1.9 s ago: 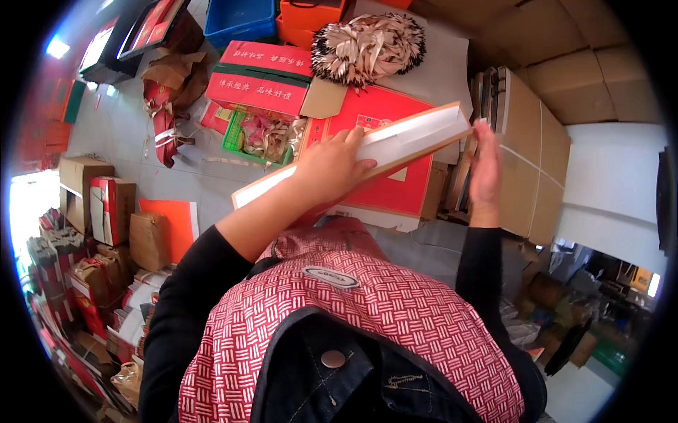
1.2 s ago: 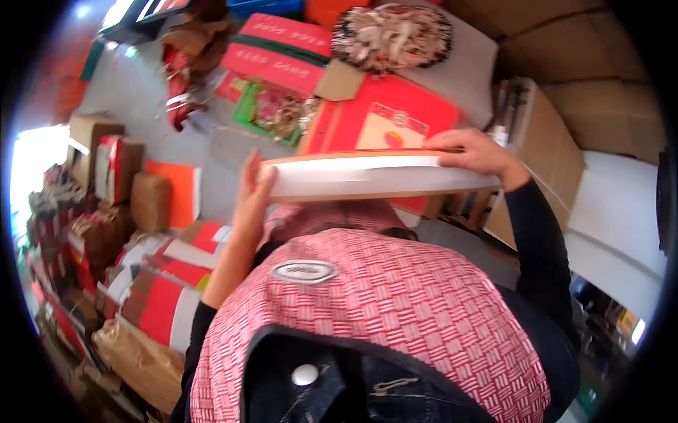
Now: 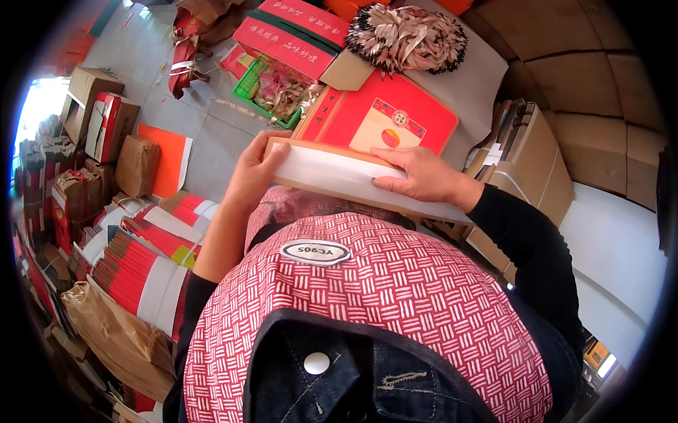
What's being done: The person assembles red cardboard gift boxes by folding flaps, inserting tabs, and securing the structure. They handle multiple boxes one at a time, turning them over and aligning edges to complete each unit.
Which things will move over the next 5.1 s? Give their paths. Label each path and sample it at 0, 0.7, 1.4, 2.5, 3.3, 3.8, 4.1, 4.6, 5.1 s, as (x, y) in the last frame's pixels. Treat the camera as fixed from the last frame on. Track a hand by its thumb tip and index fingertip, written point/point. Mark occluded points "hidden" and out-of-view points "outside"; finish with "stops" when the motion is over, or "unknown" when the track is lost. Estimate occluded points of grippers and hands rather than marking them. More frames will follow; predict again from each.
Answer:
red printed cardboard gift bag: (355, 178) (349, 185) (388, 174) (393, 166) (373, 140) (230, 51) (180, 62) (154, 57) (191, 18)
left hand: (286, 142)/(293, 136) (259, 137)/(288, 139) (311, 179)/(327, 127) (353, 181)/(385, 151) (334, 138)/(372, 87) (101, 71)/(100, 38) (104, 110)/(100, 106) (133, 67)/(138, 63) (140, 35)/(147, 26)
right hand: (379, 184)/(375, 153) (372, 187)/(354, 152) (442, 208)/(441, 153) (425, 198)/(431, 156) (495, 122)/(513, 89) (325, 101)/(310, 97) (241, 36)/(236, 28) (131, 82)/(135, 77) (373, 33)/(376, 37)

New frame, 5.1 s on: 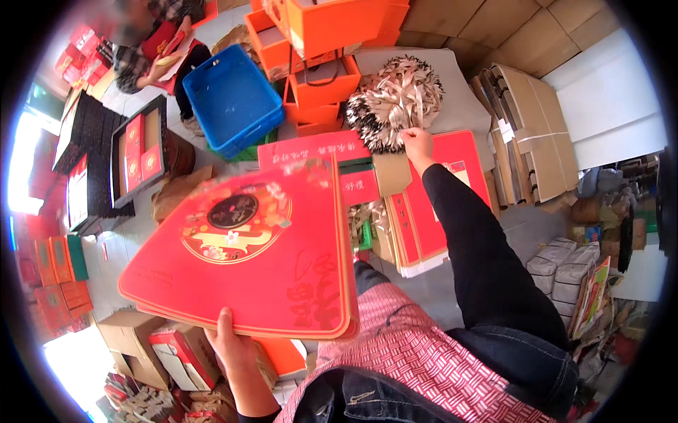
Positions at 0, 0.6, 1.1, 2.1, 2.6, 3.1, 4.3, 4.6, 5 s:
red printed cardboard gift bag: (246, 245) (290, 173) (289, 180) (289, 183) (292, 187) (283, 195) (287, 196) stops
beige ribbon handle: hidden hidden (410, 220) (325, 259) (355, 215) hidden hidden hidden (331, 221)
left hand: (226, 309)/(214, 293) (323, 224)/(334, 231) (319, 229)/(325, 227) (352, 250)/(348, 248) (337, 221)/(341, 220) (336, 224)/(338, 222) (337, 227)/(341, 223) (337, 231)/(338, 226) (332, 228)/(335, 224)
right hand: (401, 131)/(403, 132) (435, 113)/(436, 118) (435, 191)/(431, 184) (337, 234)/(336, 232) (357, 215)/(364, 214) (344, 231)/(346, 230) (338, 219)/(336, 217) (341, 222)/(335, 219) (338, 218)/(331, 215)

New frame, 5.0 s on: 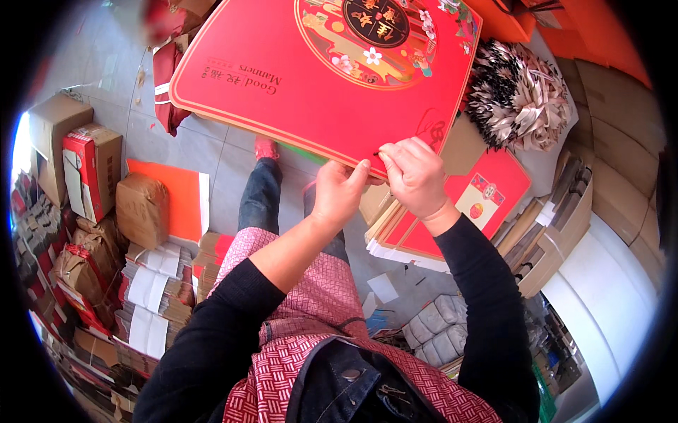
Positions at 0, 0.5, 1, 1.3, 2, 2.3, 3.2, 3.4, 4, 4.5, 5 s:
beige ribbon handle: (379, 154) (386, 152) (391, 153) (399, 154) (386, 173) (391, 163) (394, 164) (390, 163) (380, 159) (373, 162) (389, 157)
left hand: (367, 161)/(373, 157) (375, 160)/(381, 150) (383, 156)/(391, 152) (382, 158)/(389, 153) (368, 178)/(377, 172) (367, 168)/(383, 160) (380, 159)/(381, 149) (375, 160)/(381, 157) (365, 157)/(370, 156) (365, 160)/(368, 155) (370, 155)/(372, 152)
right hand: (390, 159)/(388, 148) (385, 160)/(383, 143) (387, 159)/(390, 153) (392, 171)/(404, 147) (392, 181)/(397, 178) (390, 171)/(402, 170) (403, 161)/(416, 168) (398, 161)/(412, 167) (390, 158)/(405, 166) (383, 162)/(396, 168) (399, 141)/(402, 149)

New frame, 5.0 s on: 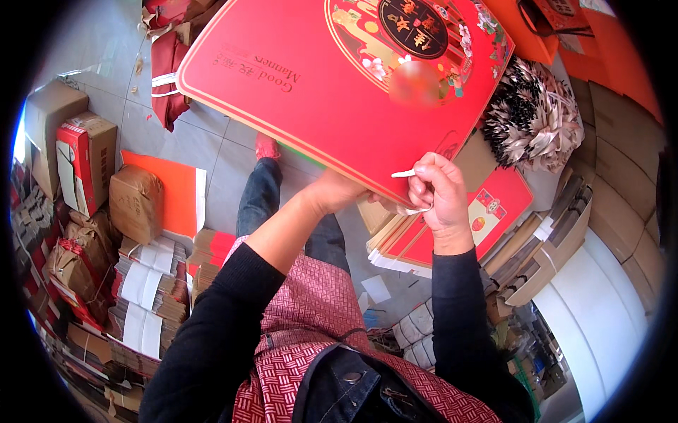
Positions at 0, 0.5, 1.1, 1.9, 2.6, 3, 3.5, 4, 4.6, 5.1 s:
red printed cardboard gift bag: (360, 79) (374, 62) (428, 140) (425, 198) hidden hidden hidden hidden hidden outside
beige ribbon handle: (409, 182) (437, 228) (571, 269) hidden hidden hidden hidden hidden hidden (437, 19)
left hand: (389, 178)/(390, 173) (286, 107)/(298, 93) (258, 145)/(275, 104) (318, 258)/(338, 188) unknown
right hand: (420, 165)/(424, 174) (456, 238)/(443, 243) (603, 301)/(598, 304) unknown

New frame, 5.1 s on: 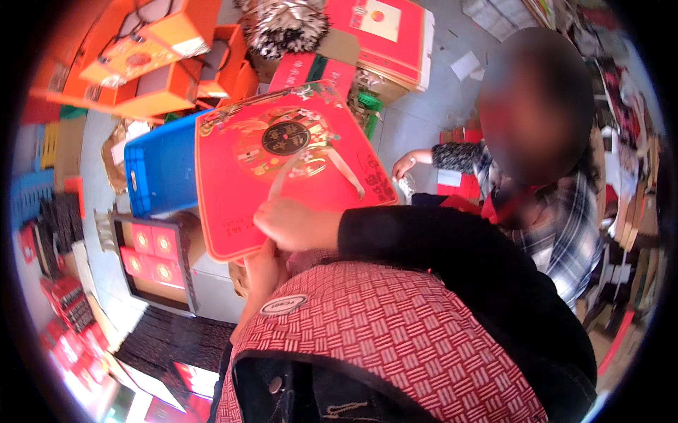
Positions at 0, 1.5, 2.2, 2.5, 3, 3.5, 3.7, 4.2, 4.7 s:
red printed cardboard gift bag: (288, 164) (222, 172) (237, 167) (222, 163) (222, 165) (217, 166) (202, 169) (189, 163) (188, 224)
beige ribbon handle: (316, 154) (249, 175) (264, 165) (254, 148) (245, 157) (216, 183) (189, 148) (145, 150) hidden
left hand: (271, 234)/(270, 224) (233, 224)/(231, 209) (237, 216)/(236, 198) (229, 205)/(234, 186) (202, 193)/(204, 181) (201, 189)/(201, 180) (196, 190)/(196, 182) (201, 212)/(203, 201) (185, 311)/(171, 295)
right hand: (274, 233)/(272, 226) (239, 219)/(235, 221) (238, 216)/(229, 200) (276, 199)/(259, 178) (269, 198)/(259, 184) (202, 173)/(207, 178) (231, 178)/(214, 152) (190, 91)/(188, 79) (314, 51)/(322, 54)

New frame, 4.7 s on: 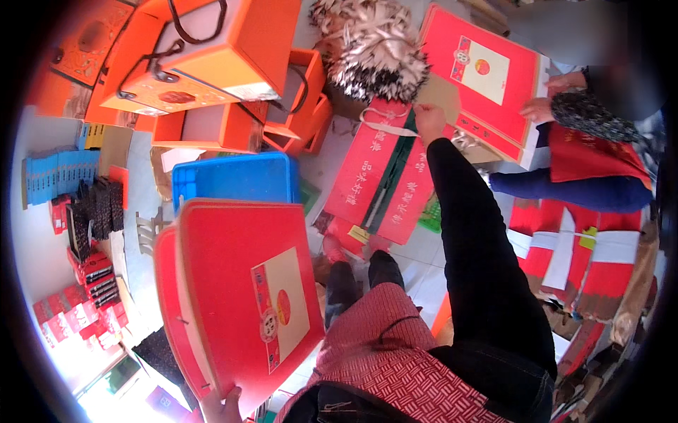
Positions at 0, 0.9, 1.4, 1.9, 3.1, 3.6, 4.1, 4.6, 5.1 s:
red printed cardboard gift bag: (246, 301) (337, 278) (330, 288) (325, 282) (308, 299) (301, 301) (301, 304) (314, 302) (308, 310)
beige ribbon handle: (387, 127) (385, 308) (362, 315) (399, 308) (386, 322) (364, 330) (374, 334) (379, 332) (354, 388)
left hand: (235, 391)/(221, 375) (321, 325)/(313, 296) (343, 342)/(342, 313) (335, 330)/(334, 308) (356, 328)/(366, 314) (299, 312)/(315, 289) (354, 342)/(345, 332) (359, 349)/(357, 342) (286, 270)/(275, 252)
right hand: (413, 102)/(421, 106) (393, 311)/(387, 300) (349, 322)/(347, 319) (349, 332)/(348, 329) (367, 327)/(374, 323) (369, 322)/(367, 328) (383, 322)/(383, 328) (385, 323)/(387, 329) (364, 391)/(364, 381)

